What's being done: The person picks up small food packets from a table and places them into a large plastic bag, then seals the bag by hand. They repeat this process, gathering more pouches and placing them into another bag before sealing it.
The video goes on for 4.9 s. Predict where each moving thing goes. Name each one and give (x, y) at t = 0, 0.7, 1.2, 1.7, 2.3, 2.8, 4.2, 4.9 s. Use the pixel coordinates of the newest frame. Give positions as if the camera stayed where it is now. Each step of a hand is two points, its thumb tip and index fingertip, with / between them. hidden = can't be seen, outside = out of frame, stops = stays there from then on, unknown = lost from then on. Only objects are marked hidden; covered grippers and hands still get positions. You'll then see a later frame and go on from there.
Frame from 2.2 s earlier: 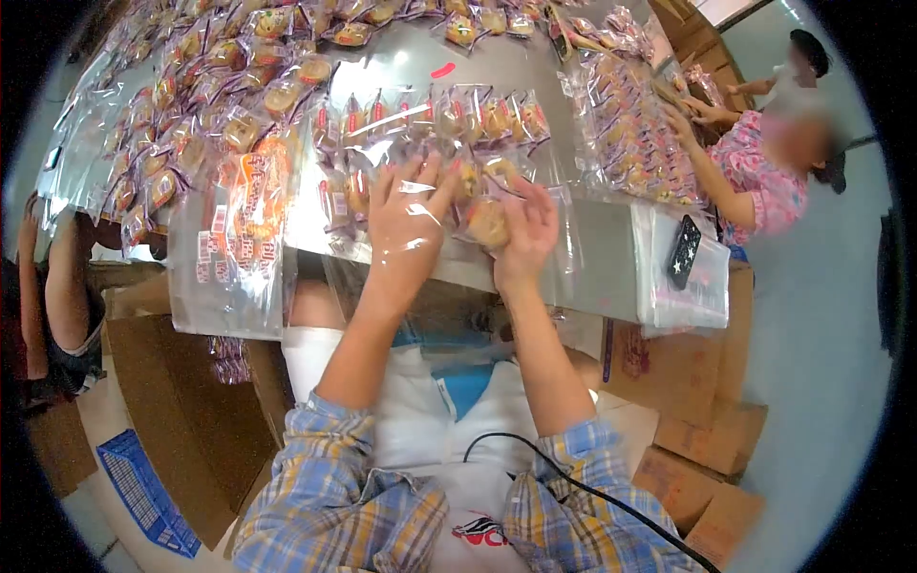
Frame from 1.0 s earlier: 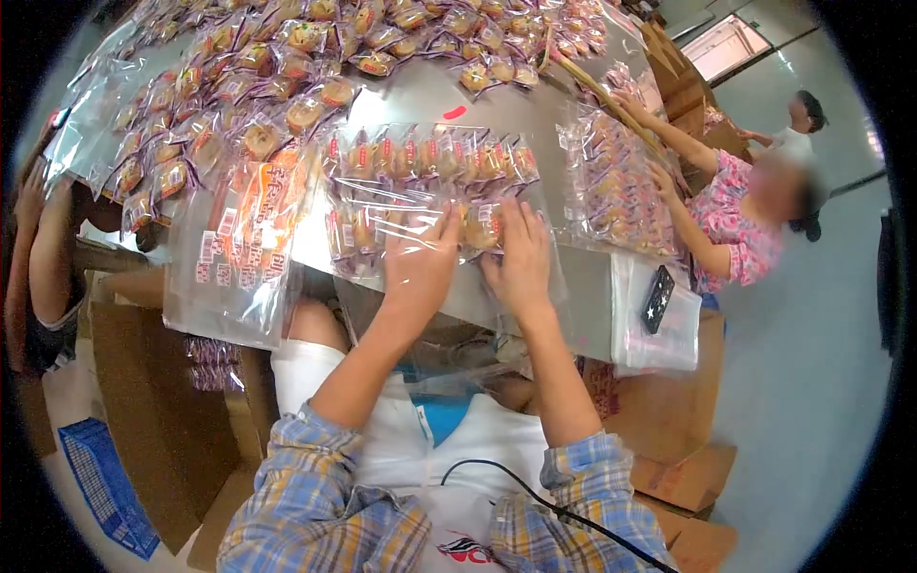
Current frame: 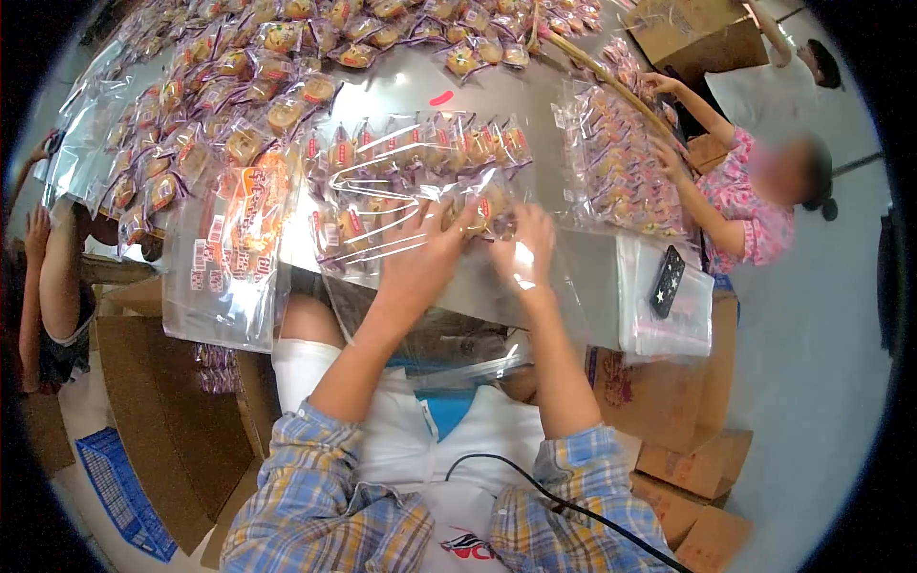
purple-edged wrapped cake packet: (494, 215) (496, 220) (504, 214) (500, 212) (494, 211) (494, 207) (498, 268) (518, 268)
row of wrapped cake packets: (397, 225) (400, 220) (402, 220) (410, 217) (411, 219) (414, 208) (402, 218) (403, 209)
left hand: (457, 242)/(467, 204) (452, 233)/(455, 209) (449, 233)/(464, 206) (376, 287)/(386, 248) (374, 244)/(382, 202) (361, 244)/(376, 193) (483, 225)/(498, 189) (485, 237)/(495, 195)
right hand: (483, 233)/(512, 198) (483, 253)/(498, 211) (494, 227)/(521, 206) (469, 241)/(494, 196) (471, 233)/(492, 199) (474, 235)/(496, 200) (497, 238)/(503, 194) (506, 284)/(519, 249)

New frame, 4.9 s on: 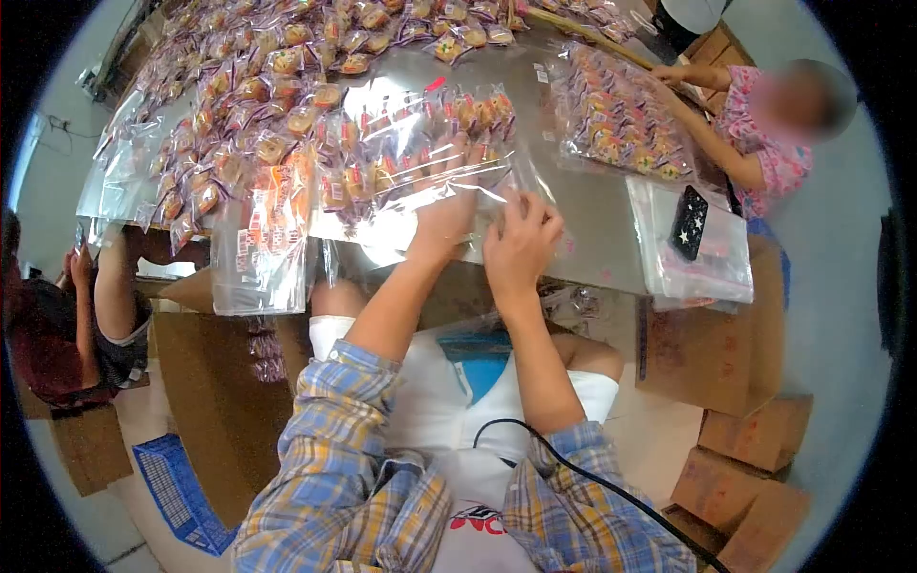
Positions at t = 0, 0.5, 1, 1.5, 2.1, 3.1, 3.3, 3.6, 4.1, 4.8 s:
purple-edged wrapped cake packet: (516, 212) (520, 179) (510, 170) (514, 155) stops
row of wrapped cake packets: (404, 175) (400, 174) (402, 173) (403, 173) (411, 167) (406, 167) (408, 167) (416, 165) (420, 162) (427, 155)
left hand: (481, 189)/(481, 149) (475, 186)/(474, 149) (485, 186)/(477, 150) (483, 177)/(486, 144) (468, 174)/(460, 141) (399, 258)/(389, 218) (410, 213)/(409, 175) (393, 193)/(391, 172) (411, 194)/(399, 167) (420, 181)/(411, 146)
right hand: (505, 226)/(507, 190) (501, 203)/(510, 157) (500, 191)/(517, 156) (511, 172)/(524, 144) (494, 168)/(510, 142) (425, 190)/(411, 154) (435, 185)/(411, 155) (452, 172)/(434, 144) (443, 179)/(446, 138) (441, 178)/(439, 146)

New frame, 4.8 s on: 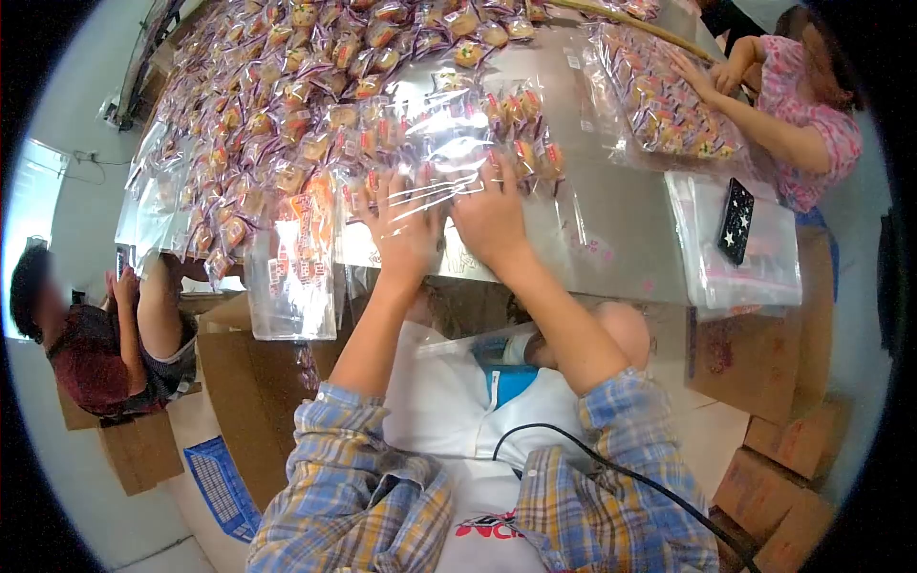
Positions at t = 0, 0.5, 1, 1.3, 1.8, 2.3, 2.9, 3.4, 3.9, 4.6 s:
wrapped cake packet with yellow label: hidden hidden hidden hidden hidden hidden hidden (448, 6) outside (555, 244)
pair of wrapped cake packets: hidden hidden hidden hidden hidden hidden hidden (474, 23) (511, 11) (601, 288)
left hand: (437, 203)/(423, 168) (387, 299)/(335, 278) (360, 289)/(343, 272) (419, 392)/(420, 383) (409, 313)/(374, 275) (402, 290)/(379, 283) (391, 295)/(367, 287) (385, 296)/(377, 302) (379, 356)/(360, 335) (417, 340)/(398, 320)
right hand: (458, 199)/(452, 166) (406, 232)/(381, 202) (370, 214)/(356, 194) (452, 313)/(436, 305) (447, 86)/(460, 22) (428, 53)/(426, 10) (429, 34)/(424, 4) (462, 3)/outside outside (594, 252)/(573, 242)

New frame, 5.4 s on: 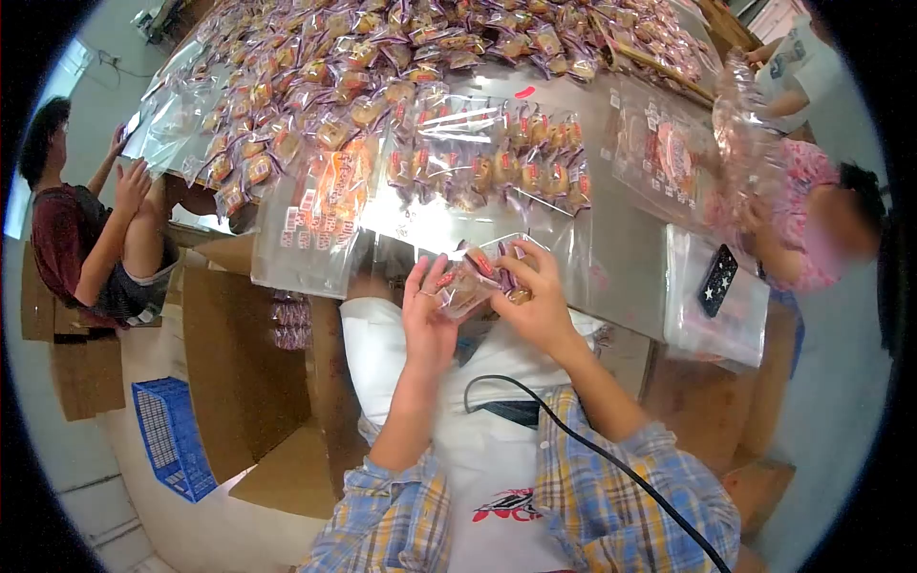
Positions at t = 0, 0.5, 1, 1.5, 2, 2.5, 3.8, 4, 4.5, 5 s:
wrapped cake packet with yellow label: (466, 284) (477, 291) (485, 295) (475, 309) (458, 330) (479, 313) (505, 245) (500, 243) (522, 243) (506, 267)
pair of wrapped cake packets: (510, 279) (509, 290) (528, 296) (527, 301) (526, 316) (531, 307) (555, 320) (548, 305) (563, 273) (565, 266)
left hand: (435, 291)/(426, 257) (464, 280)/(464, 256) (490, 318)/(495, 266) (486, 329)/(484, 282) (466, 357)/(479, 292) (490, 335)/(484, 284) (511, 278)/(479, 196) (503, 275)/(480, 202) (521, 261)/(490, 193) (498, 287)/(511, 231)
right hand: (494, 296)/(497, 266) (488, 319)/(493, 288) (510, 326)/(528, 287) (517, 312)/(528, 277) (546, 326)/(544, 295) (532, 327)/(536, 287) (556, 299)/(546, 278) (563, 276)/(545, 269) (573, 250)/(572, 238) (585, 245)/(577, 235)

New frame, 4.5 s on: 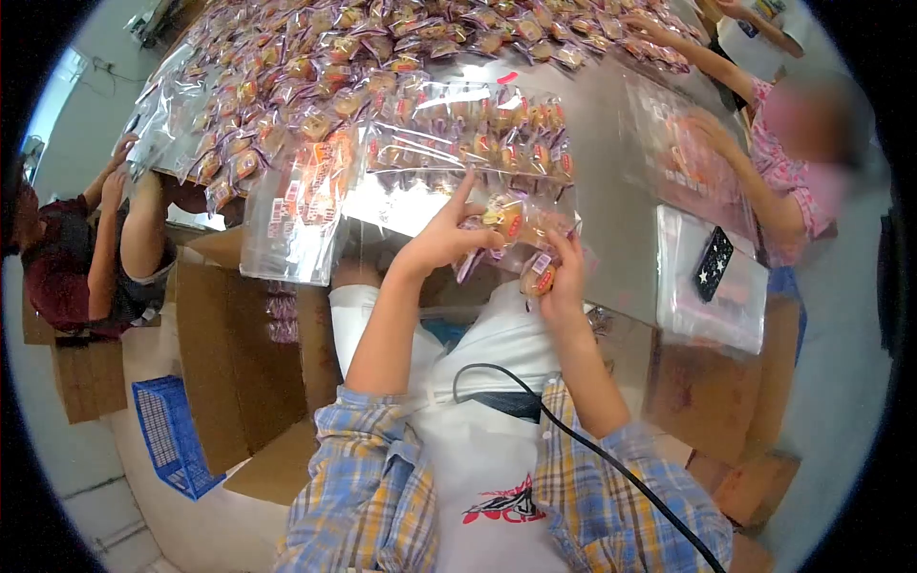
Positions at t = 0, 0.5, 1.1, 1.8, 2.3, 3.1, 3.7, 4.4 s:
wrapped cake packet with yellow label: (500, 223) (483, 247) (490, 229) (488, 213) (480, 185) (477, 165) (475, 178) (473, 193)
pair of wrapped cake packets: (545, 254) (547, 246) (534, 237) (526, 221) (524, 195) (507, 184) (508, 207) (507, 210)
left hand: (497, 241)/(467, 176) (477, 268)/(487, 211) (507, 228)/(497, 206) (494, 216)/(494, 187) (493, 192)/(478, 171) (475, 168)/(461, 158) (475, 172)/(460, 161) (484, 194)/(465, 170)
right hand: (554, 229)/(553, 218) (566, 225)/(559, 216) (544, 220)/(548, 210) (524, 206)/(540, 190) (510, 193)/(527, 169) (496, 176)/(510, 148) (489, 171)/(502, 163) (488, 174)/(479, 145)

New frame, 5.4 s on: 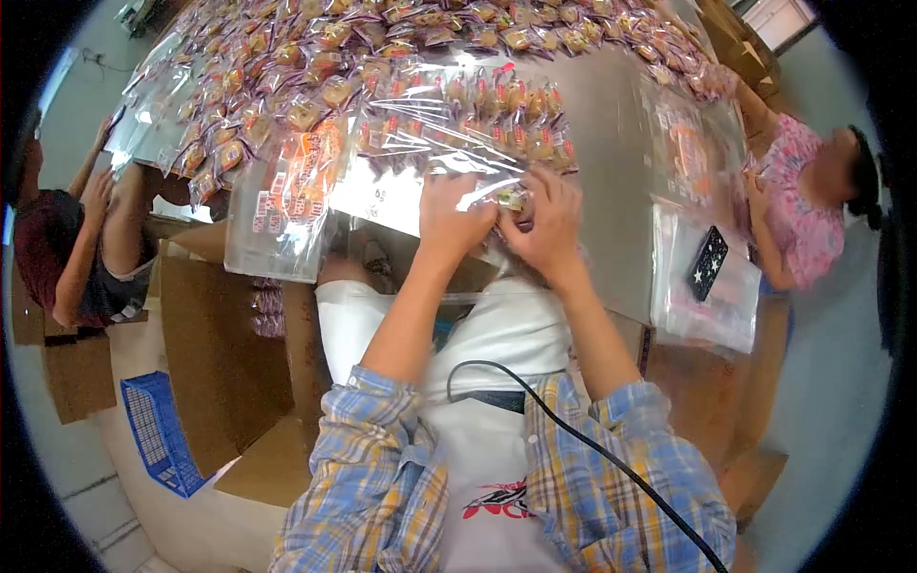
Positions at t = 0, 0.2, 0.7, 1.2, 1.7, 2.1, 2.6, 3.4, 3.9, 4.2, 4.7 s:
wrapped cake packet with yellow label: (502, 201) (507, 206) (495, 213) (491, 205) (484, 201) (488, 200) (493, 196) (489, 209) (476, 209) (475, 213) (441, 211)
pair of wrapped cake packets: (521, 218) (527, 230) (521, 236) (517, 231) (525, 229) (516, 231) (515, 231) (535, 212) (524, 211) (525, 213) (506, 189)
left hand: (493, 193)/(478, 175) (496, 191)/(487, 176) (505, 225)/(488, 195) (502, 213)/(498, 163) (495, 217)/(488, 169) (501, 210)/(477, 165) (509, 205)/(479, 155) (509, 213)/(471, 160) (487, 220)/(451, 168) (483, 222)/(455, 174) (456, 216)/(440, 191)
right hand: (508, 209)/(525, 178) (514, 231)/(536, 191) (502, 241)/(532, 198) (496, 252)/(529, 196) (510, 247)/(533, 199) (506, 250)/(526, 203) (508, 249)/(526, 203) (549, 211)/(540, 188) (510, 227)/(527, 193) (509, 224)/(540, 192) (489, 197)/(524, 171)

